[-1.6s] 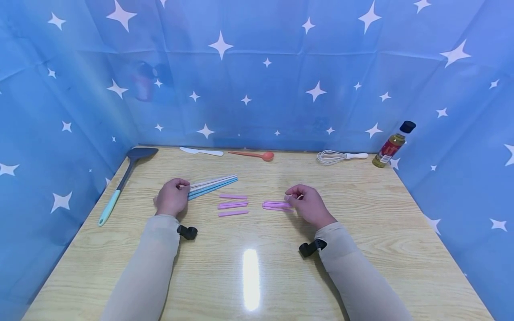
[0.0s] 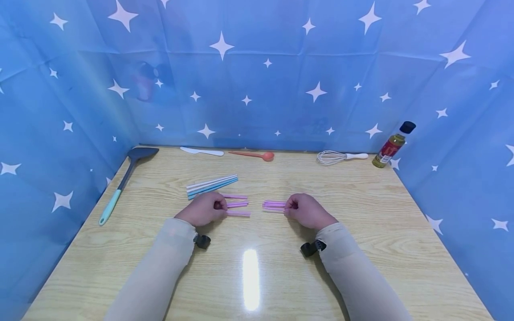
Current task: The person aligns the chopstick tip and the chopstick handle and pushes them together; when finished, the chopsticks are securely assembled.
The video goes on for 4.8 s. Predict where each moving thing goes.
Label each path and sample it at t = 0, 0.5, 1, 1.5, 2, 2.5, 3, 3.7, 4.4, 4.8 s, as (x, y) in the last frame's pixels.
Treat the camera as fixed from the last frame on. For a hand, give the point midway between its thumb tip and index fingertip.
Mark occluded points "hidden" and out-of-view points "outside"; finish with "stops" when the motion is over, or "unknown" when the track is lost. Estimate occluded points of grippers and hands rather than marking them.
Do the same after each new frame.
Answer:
pink chopstick handle: (236, 214) (240, 206) (241, 202) (241, 200) (242, 202) (238, 196) (223, 187) (208, 193) hidden hidden
pink chopstick tip: (275, 210) (268, 205) (268, 202) (267, 201) (267, 202) (267, 197) (251, 185) (232, 184) stops
left hand: (232, 212) (236, 207) (236, 204) (236, 202) (238, 203) (237, 197) (217, 190) (201, 196) (230, 197) (232, 202)
right hand: (293, 212) (287, 209) (286, 208) (285, 206) (286, 203) (286, 199) (286, 194) (287, 195) (292, 204) (294, 207)

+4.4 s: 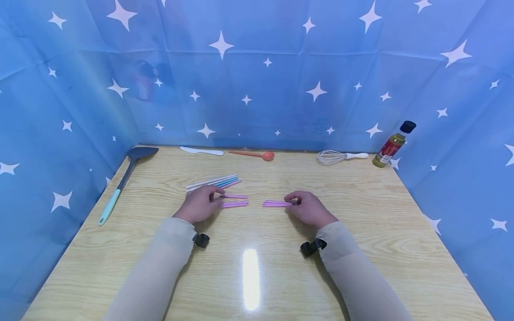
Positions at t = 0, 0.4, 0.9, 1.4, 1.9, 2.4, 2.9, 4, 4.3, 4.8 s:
pink chopstick handle: (234, 197) (235, 198) (235, 205) (238, 204) (243, 203) (243, 203) (243, 202) (216, 194) stops
pink chopstick tip: (276, 202) (278, 203) (277, 206) (271, 204) (268, 203) (268, 203) (268, 203) (244, 193) (238, 190) (233, 187)
left hand: (230, 197) (231, 202) (231, 207) (234, 204) (238, 204) (238, 204) (240, 203) (215, 195) (209, 199) (213, 198)

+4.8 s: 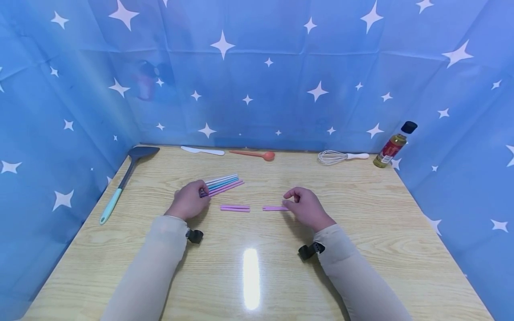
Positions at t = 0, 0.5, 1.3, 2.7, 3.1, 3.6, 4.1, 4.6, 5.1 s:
pink chopstick handle: (235, 210) (235, 210) (237, 210) (243, 207) (243, 206) (244, 208) (240, 204) (215, 196) (212, 195)
pink chopstick tip: (275, 210) (275, 210) (274, 215) (269, 208) (269, 207) (269, 209) (266, 205) (241, 189) (236, 187)
left hand: (214, 197) (236, 210) (232, 213) (237, 209) (238, 208) (240, 208) (234, 203) (211, 198) (210, 200)
right hand: (290, 201) (291, 211) (293, 217) (287, 212) (287, 211) (288, 211) (285, 208) (287, 206) (290, 207)

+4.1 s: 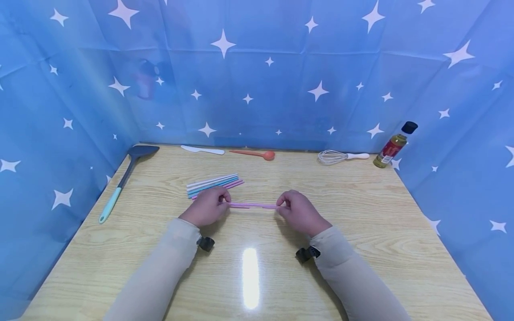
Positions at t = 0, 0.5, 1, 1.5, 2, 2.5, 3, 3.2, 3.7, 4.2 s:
pink chopstick handle: (240, 204) (215, 195) (212, 195) hidden hidden hidden hidden hidden hidden hidden
pink chopstick tip: (266, 205) (241, 189) (236, 187) stops
pink chopstick tip: (274, 207) (274, 207) (274, 207) (275, 209) (270, 217) (268, 212) stops
left hand: (234, 203) (211, 198) (210, 199) (235, 207) (236, 213) stops
right hand: (285, 208) (287, 206) (291, 207) (288, 212) (287, 219) (284, 215) stops

